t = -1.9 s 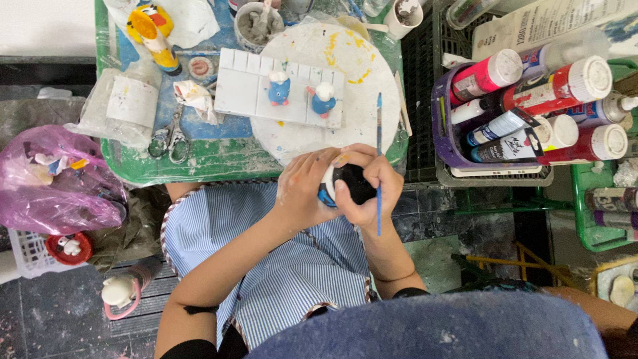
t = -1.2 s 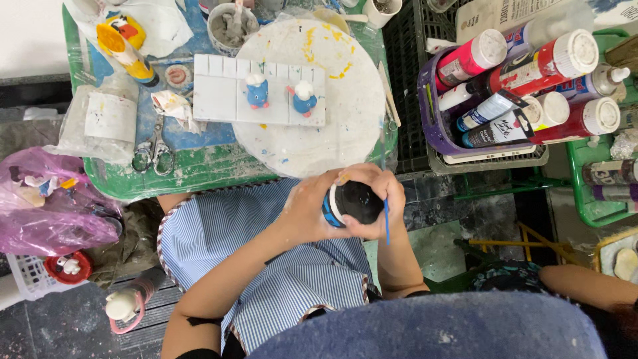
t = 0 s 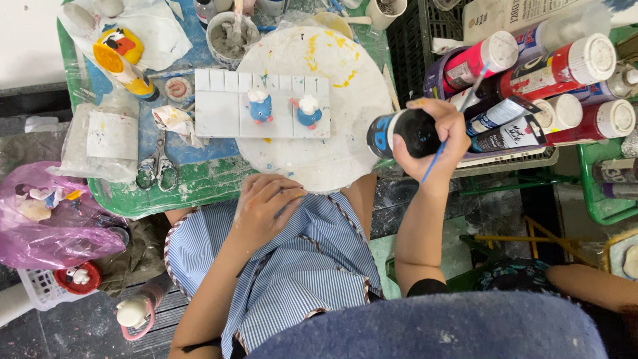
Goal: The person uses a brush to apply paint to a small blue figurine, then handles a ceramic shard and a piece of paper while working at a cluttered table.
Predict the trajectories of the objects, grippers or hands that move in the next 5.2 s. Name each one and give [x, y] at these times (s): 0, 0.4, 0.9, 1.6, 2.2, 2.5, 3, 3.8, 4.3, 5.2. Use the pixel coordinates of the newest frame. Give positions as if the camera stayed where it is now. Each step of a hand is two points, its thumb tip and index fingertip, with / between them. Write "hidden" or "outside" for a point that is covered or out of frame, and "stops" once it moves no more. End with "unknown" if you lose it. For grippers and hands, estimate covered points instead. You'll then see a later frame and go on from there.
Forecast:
black paint jar with blue label: [404, 135] [374, 108] [370, 112] [373, 105] stops
blue-handled paintbrush: [455, 126] [412, 98] [411, 100] [423, 132] [314, 172] [324, 190] [330, 194] [336, 183] [344, 182] [339, 206]
blue mouse figurine with white hat: [259, 106] [259, 106] [263, 103] [252, 101] [229, 116] [241, 140] [254, 156] [255, 169] [256, 172] [263, 187]
left hand: [299, 201]/[301, 192] [244, 142]/[238, 123] [251, 108]/[270, 86] [240, 109]/[248, 83] [218, 134]/[203, 110] [228, 159]/[215, 141] [241, 176]/[226, 159] [244, 190]/[222, 179] [247, 194]/[225, 182] [259, 208]/[234, 201]
right hand: [397, 133]/[439, 132] [364, 105]/[403, 100] [370, 106]/[401, 106] [428, 132]/[417, 114] [312, 178]/[319, 170] [318, 195]/[327, 181] [318, 194]/[327, 182] [331, 185]/[338, 173] [345, 180]/[346, 171] [330, 207]/[328, 192]

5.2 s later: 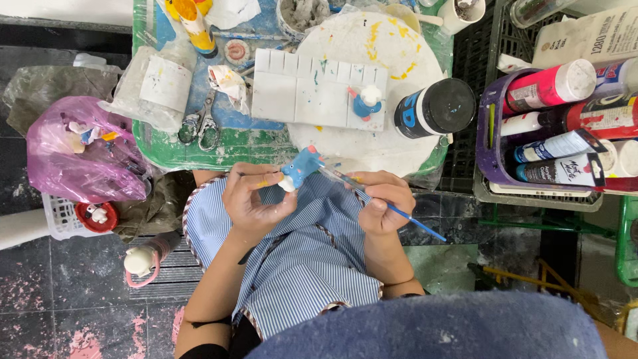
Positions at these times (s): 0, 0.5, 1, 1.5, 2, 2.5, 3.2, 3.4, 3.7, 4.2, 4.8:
blue-handled paintbrush: [382, 203] [390, 208] [404, 161] [405, 164] [385, 169] [388, 184] [380, 188] [383, 188] [388, 192] [424, 188] [391, 183]
blue mouse figurine with white hat: [301, 168] [302, 170] [306, 176] [306, 177] [306, 186] [311, 191] [310, 193] [310, 194] [312, 196] [306, 194] [300, 183]
left hand: [296, 187]/[276, 175] [296, 185]/[278, 178] [300, 191]/[285, 187] [298, 191]/[284, 185] [294, 203]/[280, 185] [294, 204]/[289, 181] [293, 206]/[289, 183] [294, 207]/[290, 182] [295, 208]/[291, 184] [290, 210]/[281, 191] [286, 198]/[277, 178]
right hand: [375, 202]/[372, 186] [385, 207]/[378, 192] [409, 155]/[396, 156] [414, 159]/[399, 159] [363, 184]/[365, 182] [346, 197]/[372, 200] [346, 206]/[364, 216] [348, 207]/[367, 223] [353, 207]/[374, 207] [442, 202]/[417, 184] [389, 182]/[377, 177]

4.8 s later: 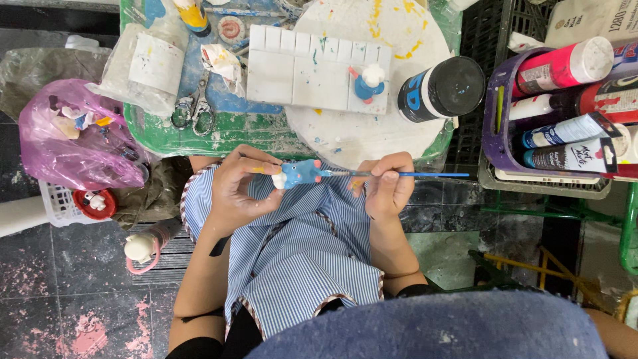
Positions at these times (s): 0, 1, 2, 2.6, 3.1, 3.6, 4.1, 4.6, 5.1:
blue-handled paintbrush: [394, 175] [392, 197] [391, 207] [395, 193] [400, 185] [395, 191] [415, 163] [360, 195] [364, 197]
blue mouse figurine with white hat: [298, 175] [299, 175] [305, 175] [311, 180] [314, 182] [314, 183] [276, 159] [285, 148] [288, 143]
left hand: [285, 189]/[275, 169] [285, 190]/[276, 172] [292, 191]/[287, 182] [304, 200]/[305, 198] [310, 205]/[311, 204] [311, 206]/[311, 205] [267, 170]/[256, 152] [272, 163]/[266, 148] [275, 160]/[270, 146]
right hand: [391, 173]/[379, 168] [377, 190]/[369, 182] [373, 198]/[367, 187] [390, 189]/[375, 185] [385, 180]/[370, 179] [378, 179]/[367, 180] [420, 162]/[411, 154] [335, 185]/[346, 178] [334, 180]/[347, 177]

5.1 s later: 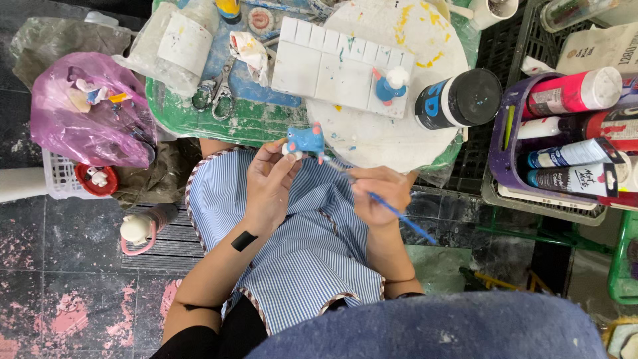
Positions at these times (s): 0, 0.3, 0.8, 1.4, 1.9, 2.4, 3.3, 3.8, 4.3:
blue-handled paintbrush: [379, 199] [361, 198] [374, 201] [407, 184] [385, 193] [401, 190] [418, 172] [419, 142] [368, 84]
blue mouse figurine with white hat: [305, 141] [308, 138] [307, 136] [310, 152] [306, 148] [310, 159] [321, 172] stops
left hand: [291, 156]/[287, 143] [295, 152]/[293, 140] [292, 151]/[290, 142] [294, 157]/[302, 148] [294, 165]/[282, 149] [304, 174]/[286, 165] [311, 194]/[312, 192] [309, 195]/[313, 195] [311, 200]/[314, 197]
right hand: [351, 180]/[363, 179] [341, 180]/[351, 179] [347, 178]/[358, 178] [393, 183]/[395, 172] [361, 182]/[368, 176] [384, 181]/[390, 173] [405, 168]/[397, 165] [381, 144]/[372, 148] [332, 109]/[333, 120]

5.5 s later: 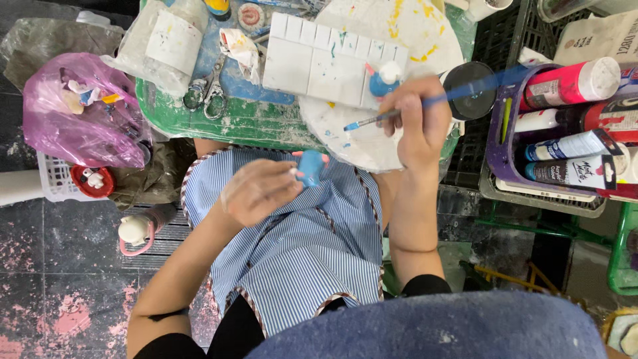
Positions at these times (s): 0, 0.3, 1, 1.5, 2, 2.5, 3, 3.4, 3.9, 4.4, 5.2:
blue-handled paintbrush: [429, 102] [413, 149] [398, 146] [396, 147] [382, 132] [394, 122] [394, 132] [398, 139] [388, 148] [406, 154] [442, 187]
blue mouse figurine with white hat: [310, 169] [282, 131] [335, 45] [400, 69] [385, 74] [381, 75] [382, 78] [384, 78] [418, 36] stops
left hand: [304, 195]/[301, 188] [270, 150]/[254, 131] [295, 49]/[299, 22] [327, 64]/[354, 53] [325, 72]/[349, 63] [338, 77]/[356, 67] [339, 81]/[356, 72] [341, 84]/[353, 75] [338, 62]/[359, 49] [286, 80]/[291, 61] [257, 159]/[262, 155]
right hand: [408, 97]/[401, 100] [407, 142]/[400, 138] [390, 138]/[383, 136] [386, 140]/[381, 137] [360, 118]/[368, 114] [369, 110]/[378, 108] [369, 118]/[378, 118] [374, 123]/[384, 124] [377, 137]/[380, 138] [394, 141]/[400, 139] [428, 178]/[429, 174]

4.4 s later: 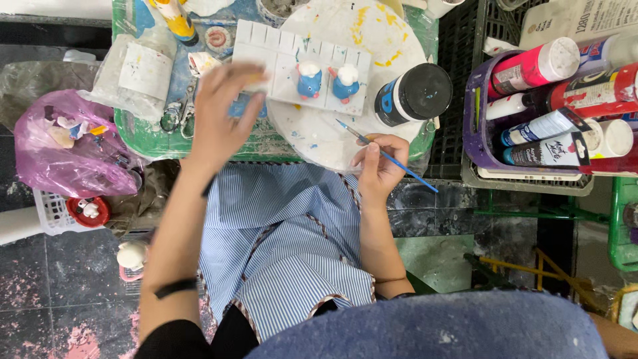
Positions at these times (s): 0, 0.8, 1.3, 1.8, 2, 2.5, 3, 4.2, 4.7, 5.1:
blue-handled paintbrush: [387, 156] [425, 184] [456, 179] [460, 180] [461, 179] [448, 180] [445, 174] [425, 164] [413, 167] [456, 199]
white rectangular palette board: [301, 68] [301, 68] [301, 68] [301, 68] [301, 68] [301, 68] [301, 68] [310, 105] stops
left hand: [258, 98]/[259, 80] [243, 175]/[249, 171] [306, 184]/[306, 155] [313, 186]/[314, 160] [317, 191]/[319, 165] [299, 182]/[302, 175] [322, 187]/[325, 167] [275, 173]/[269, 153] [256, 170]/[250, 152] [244, 172]/[240, 159]
right hand: [373, 144]/[379, 141] [410, 177]/[412, 172] [451, 170]/[450, 165] [455, 169]/[455, 164] [458, 169]/[456, 165] [440, 173]/[441, 166] [432, 164]/[437, 164] [414, 158]/[417, 157] [408, 163]/[411, 162] [462, 181]/[440, 171]

